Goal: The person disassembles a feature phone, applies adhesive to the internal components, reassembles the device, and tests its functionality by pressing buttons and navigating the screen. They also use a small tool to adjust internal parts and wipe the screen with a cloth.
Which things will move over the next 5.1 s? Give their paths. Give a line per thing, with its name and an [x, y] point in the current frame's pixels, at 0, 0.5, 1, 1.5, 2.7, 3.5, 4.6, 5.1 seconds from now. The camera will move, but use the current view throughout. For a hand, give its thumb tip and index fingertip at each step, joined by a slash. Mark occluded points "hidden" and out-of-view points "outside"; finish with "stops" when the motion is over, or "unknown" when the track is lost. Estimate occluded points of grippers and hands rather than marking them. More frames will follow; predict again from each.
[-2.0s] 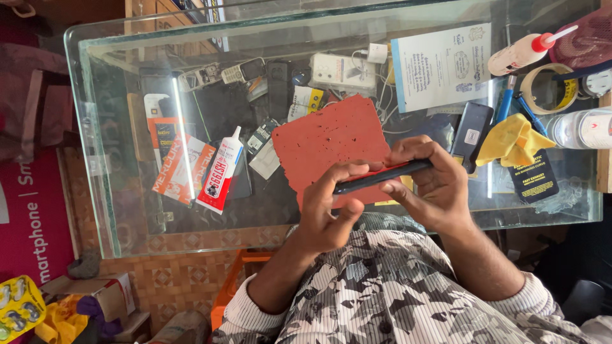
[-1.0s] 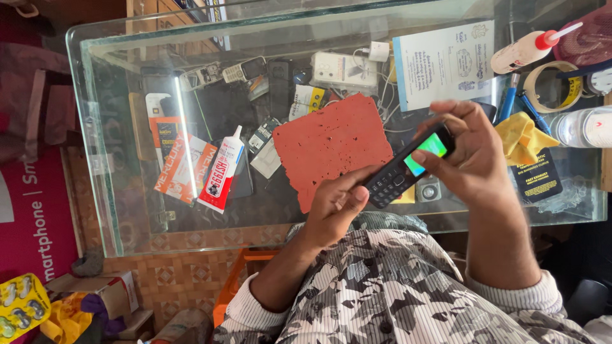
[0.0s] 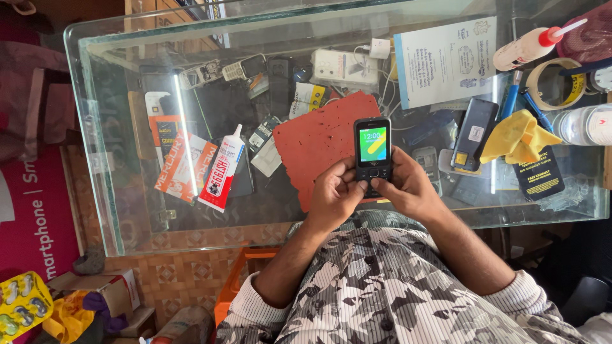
left hand: [365, 183]/[369, 160] [364, 186]/[369, 159] [366, 187]/[369, 158] [362, 187]/[366, 154] [365, 195]/[372, 153] stops
right hand: [376, 181]/[369, 154] [385, 185]/[372, 155] [381, 187]/[373, 153] [378, 189]/[371, 152] [380, 190]/[375, 149] [381, 190]/[375, 148] [378, 193]/[373, 151] [386, 193]/[371, 149]

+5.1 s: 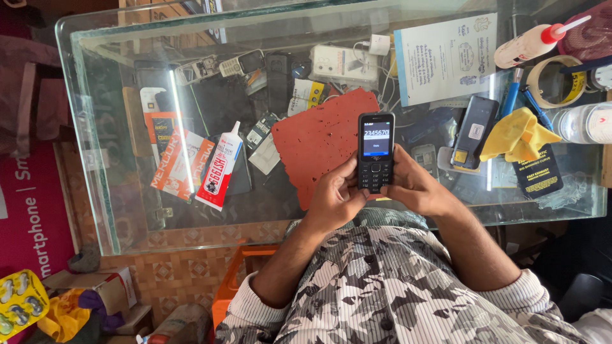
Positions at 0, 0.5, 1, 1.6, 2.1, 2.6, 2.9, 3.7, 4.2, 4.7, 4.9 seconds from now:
left hand: [367, 193]/[368, 150] [369, 187]/[366, 144] [368, 187]/[366, 146] [368, 179]/[364, 147] [369, 179]/[368, 148] [317, 141]/[315, 130] [326, 139]/[322, 128] [329, 133]/[325, 128] [329, 134]/[325, 129] [328, 135]/[325, 128] [332, 138]/[327, 130]
right hand: [385, 191]/[370, 146] [381, 190]/[371, 147] [382, 190]/[369, 150] [389, 184]/[371, 151] [387, 175]/[373, 155] [387, 170]/[372, 155] [390, 172]/[372, 154] [395, 167]/[375, 155] stops

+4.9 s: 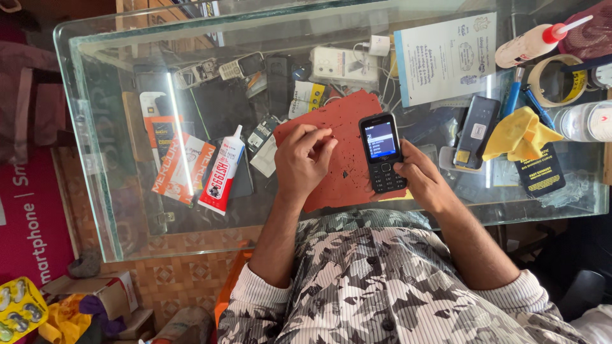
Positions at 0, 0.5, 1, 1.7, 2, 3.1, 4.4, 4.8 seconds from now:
black feature phone with red battery: [382, 153] [384, 153] [383, 154] [366, 163] stops
small dark blue screwdriver: [538, 107] [538, 107] [538, 107] [538, 107] [530, 104] [388, 180] [351, 149] [348, 152]
left hand: [334, 140]/[329, 132] [335, 135]/[332, 138] [327, 133]/[322, 132] [339, 157]/[333, 145] [323, 164]/[313, 153] [355, 182]/[333, 174] [318, 166]/[323, 141] [324, 166]/[325, 136]
right hand: [399, 168]/[378, 150] [401, 168]/[380, 151] [401, 168]/[380, 155] [394, 174]/[394, 164] [531, 124]/[540, 118] [380, 184]/[424, 174] [356, 149]/[366, 144] [348, 155]/[360, 142]

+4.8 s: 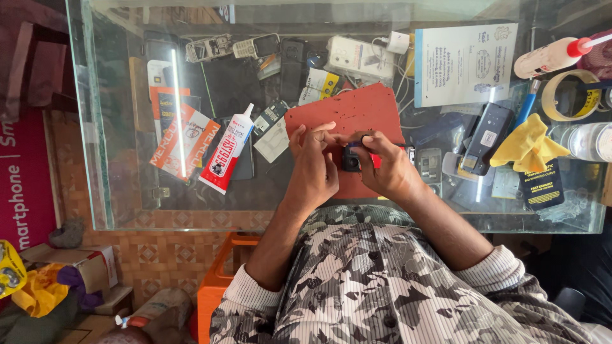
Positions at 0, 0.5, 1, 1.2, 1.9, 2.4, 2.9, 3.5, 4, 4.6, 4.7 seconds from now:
small dark blue screwdriver: [358, 144] [345, 143] [351, 146] [350, 144] [348, 148] [350, 144] [350, 146] [418, 127] [447, 151] [447, 164] [443, 165]
left hand: [329, 158]/[334, 127] [359, 173]/[328, 135] [356, 170]/[330, 138] [356, 171]/[330, 137] [354, 172]/[331, 138] [353, 172]/[327, 138] [354, 171]/[329, 138] [348, 172]/[315, 130] [336, 112]/[333, 113] [369, 157]/[359, 148] [375, 165]/[359, 153]
right hand: [354, 149]/[370, 136] [345, 152]/[355, 141] [341, 157]/[356, 148] [344, 149]/[358, 140] [340, 157]/[353, 147] [343, 149]/[355, 138] [341, 153]/[353, 147] [394, 135]/[441, 127] [426, 155]/[475, 149] [427, 162]/[479, 165] [423, 166]/[476, 169]

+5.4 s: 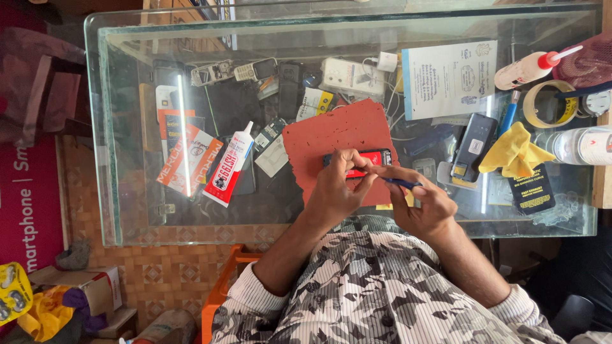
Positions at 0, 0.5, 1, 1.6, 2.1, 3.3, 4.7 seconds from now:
small dark blue screwdriver: [402, 183] [381, 147] [378, 148] [377, 146] [375, 151] [369, 153] [435, 139]
left hand: [374, 173]/[358, 158] [345, 165]/[356, 138] [366, 175]/[353, 144] [371, 184]/[349, 149] [369, 186]/[350, 148] [370, 187]/[349, 151] [334, 111]/[326, 112]
right hand: [391, 182]/[418, 182] [382, 152]/[395, 148] [370, 153]/[388, 139] [365, 154]/[383, 142] [363, 152]/[385, 143] [367, 155]/[380, 150] [416, 137]/[464, 135]

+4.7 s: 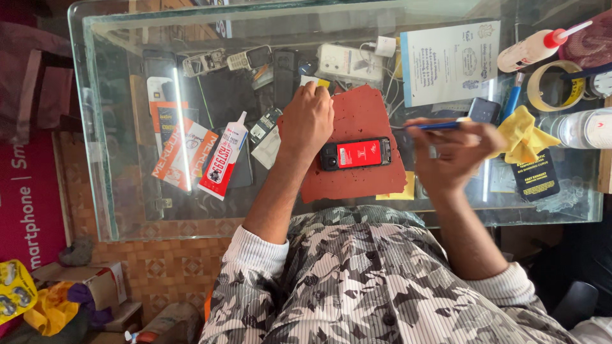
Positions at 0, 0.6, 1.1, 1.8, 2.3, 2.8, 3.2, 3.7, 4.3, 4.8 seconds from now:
small dark blue screwdriver: [435, 125] [427, 182] [405, 207] [402, 209] [403, 196] [397, 194] [400, 192] [411, 201] [402, 198] [387, 171]
left hand: [332, 100]/[323, 101] [338, 174]/[324, 160] [372, 207]/[355, 197] [370, 210]/[345, 202] [372, 202]/[352, 191] [369, 202]/[348, 184] [369, 195]/[351, 190] [370, 197]/[346, 189] [369, 197]/[342, 184] [359, 174]/[353, 156]
right hand: [416, 125]/[465, 121] [409, 181]/[459, 185] [386, 206]/[448, 209] [385, 211]/[441, 199] [393, 198]/[407, 188] [381, 197]/[424, 194] [390, 192]/[422, 191] [400, 195]/[417, 194] [388, 194]/[419, 190] [383, 173]/[403, 172]

